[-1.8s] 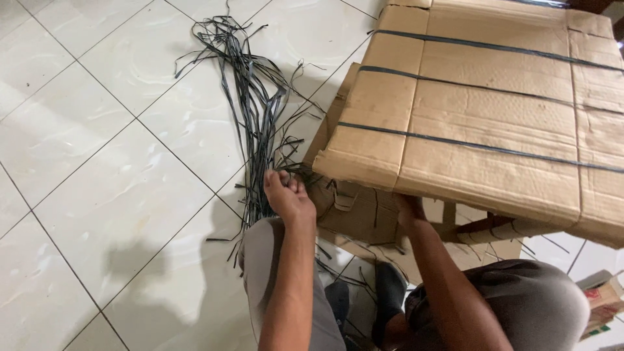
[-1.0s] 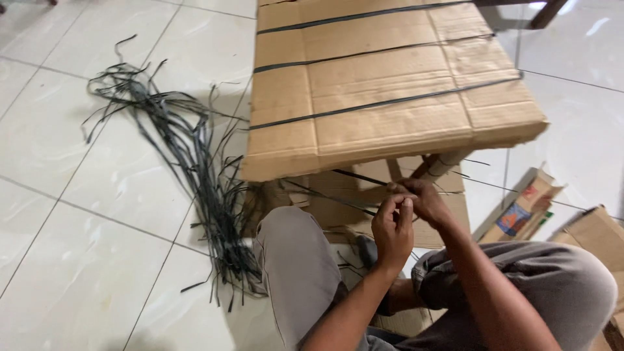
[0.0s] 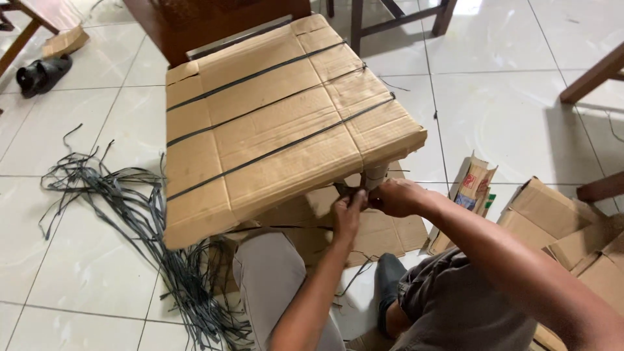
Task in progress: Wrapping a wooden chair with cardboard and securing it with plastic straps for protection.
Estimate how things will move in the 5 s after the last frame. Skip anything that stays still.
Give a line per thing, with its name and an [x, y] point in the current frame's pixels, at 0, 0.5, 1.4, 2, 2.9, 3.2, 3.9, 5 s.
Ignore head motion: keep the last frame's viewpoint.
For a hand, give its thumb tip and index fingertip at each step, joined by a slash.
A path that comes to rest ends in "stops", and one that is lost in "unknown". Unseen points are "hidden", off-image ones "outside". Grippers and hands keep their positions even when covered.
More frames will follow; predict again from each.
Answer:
black plastic strap: [297, 228] [299, 223] [299, 217] [407, 103] [384, 57] [91, 59] [168, 20] [204, 47]
left hand: [360, 193]/[362, 193] [329, 183]/[336, 181] [334, 183]/[339, 188] [268, 240]/[260, 238] [78, 198]/[81, 188] [92, 97]/[94, 87] [156, 52]/[159, 49] [182, 66]/[189, 65]
right hand: [375, 206]/[378, 210] [415, 181]/[422, 177] [373, 152]/[368, 147] [397, 114]/[419, 96] [381, 78]/[383, 79] [366, 78]/[369, 81] [362, 81]/[364, 80] [317, 31]/[319, 32]

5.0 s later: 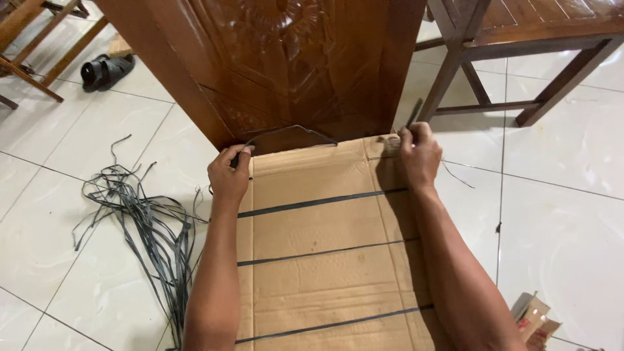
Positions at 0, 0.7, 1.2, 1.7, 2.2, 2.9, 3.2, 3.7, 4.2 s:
black plastic strap: [273, 131] [301, 169] [303, 164] [299, 166] [306, 153] [294, 163] [295, 161] [296, 159] [299, 152]
left hand: [246, 150]/[253, 148] [366, 150]/[368, 146] [382, 142]/[380, 144] [381, 152]/[380, 149] [275, 162]/[279, 155] [210, 175]/[209, 183] [211, 170]/[210, 178] [211, 163]/[216, 163] [230, 159]/[218, 168]
right hand: [403, 131]/[405, 131] [408, 137]/[411, 137] [393, 145]/[396, 141] [391, 150]/[391, 147] [384, 157]/[388, 150] [379, 159]/[381, 154] [382, 161]/[381, 154] [387, 160]/[384, 152] [386, 145]/[389, 144]

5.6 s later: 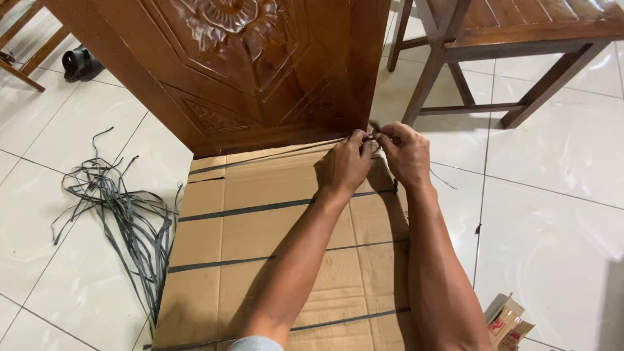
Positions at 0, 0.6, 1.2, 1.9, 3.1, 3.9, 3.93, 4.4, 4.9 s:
left hand: [367, 145]/[367, 141] [372, 144]/[373, 127] [372, 141]/[374, 129] [372, 138]/[380, 135] [380, 131]/[389, 123] [373, 152]/[365, 151] [372, 151]/[364, 151] [380, 148]/[379, 141] [382, 147]/[382, 144]
right hand: [378, 138]/[380, 132] [379, 137]/[379, 138] [382, 131]/[385, 135] [388, 138]/[391, 143] [380, 140]/[383, 144] [382, 144]/[383, 143] [382, 144]/[383, 143] [380, 142]/[381, 142] [385, 135]/[389, 136]

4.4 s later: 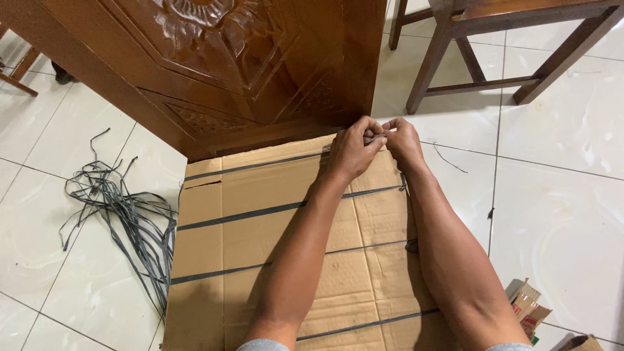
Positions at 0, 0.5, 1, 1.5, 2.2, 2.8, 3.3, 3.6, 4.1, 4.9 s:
right hand: [382, 132]/[383, 132] [387, 124]/[391, 124] [416, 116]/[425, 124] [397, 125]/[396, 130] [394, 132]/[390, 128] [393, 132]/[396, 131] [398, 123]/[394, 137] [398, 121]/[396, 136] [395, 134]/[397, 138] [400, 145]/[404, 142]

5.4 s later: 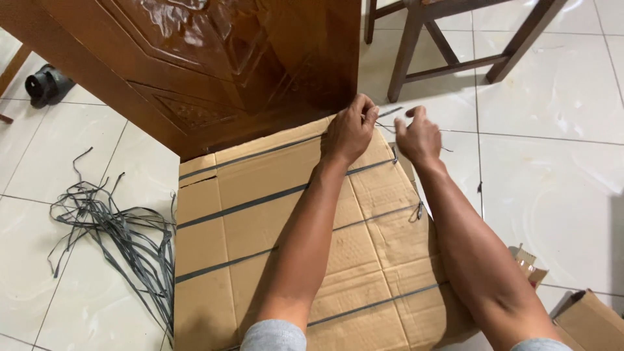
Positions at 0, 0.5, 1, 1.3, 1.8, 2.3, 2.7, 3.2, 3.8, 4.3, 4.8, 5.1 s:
black plastic strap: [273, 149] [272, 151] [250, 161] [250, 161] [250, 161] [250, 161] [250, 161] [250, 161] [250, 161] [250, 161] hidden hidden
left hand: [375, 112]/[371, 115] [368, 112]/[370, 98] [295, 189]/[315, 175] [226, 273]/[230, 247] outside/[279, 331] outside/[272, 326] [270, 347]/[272, 316] [271, 333]/[271, 318] [265, 324]/[264, 313] outside outside/[272, 345] outside
right hand: [400, 121]/[410, 118] [416, 208]/[421, 179] [422, 221]/[420, 207] [427, 217]/[424, 206] [428, 202]/[431, 208] [418, 188]/[426, 200] [427, 188]/[430, 196] [318, 335]/[310, 302] [305, 320]/[284, 312] [263, 338]/[236, 332] outside/[206, 350] [236, 350]/[206, 345]

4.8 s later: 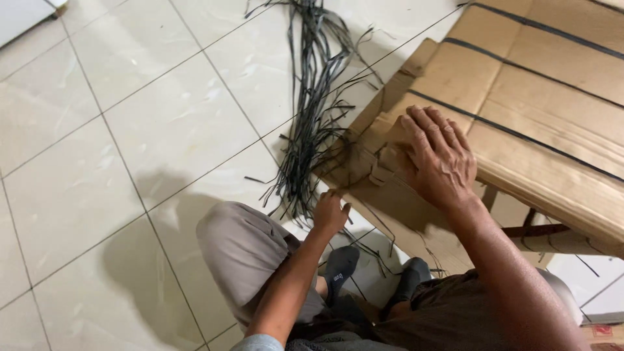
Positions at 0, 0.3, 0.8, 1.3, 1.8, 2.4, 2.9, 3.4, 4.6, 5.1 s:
black plastic strap: hidden [286, 95] [286, 95] [284, 98] [280, 101] [271, 97] [267, 97] [278, 87] [421, 150] [456, 158]
left hand: [349, 206]/[344, 193] [319, 203]/[311, 195] [286, 196]/[282, 195] [283, 195]/[273, 182] [273, 175]/[274, 170] [277, 185]/[274, 180] [279, 183]/[272, 175] [280, 153]/[275, 148] [397, 161]/[407, 160] [334, 113]/[343, 114]
right hand: [397, 147]/[403, 116] [399, 144]/[403, 113] [387, 149]/[398, 113] [387, 144]/[398, 112] [387, 146]/[398, 113] [393, 141]/[402, 108] [395, 141]/[401, 108] [396, 141]/[406, 107] [476, 208]/[474, 203] [583, 282]/[568, 264]

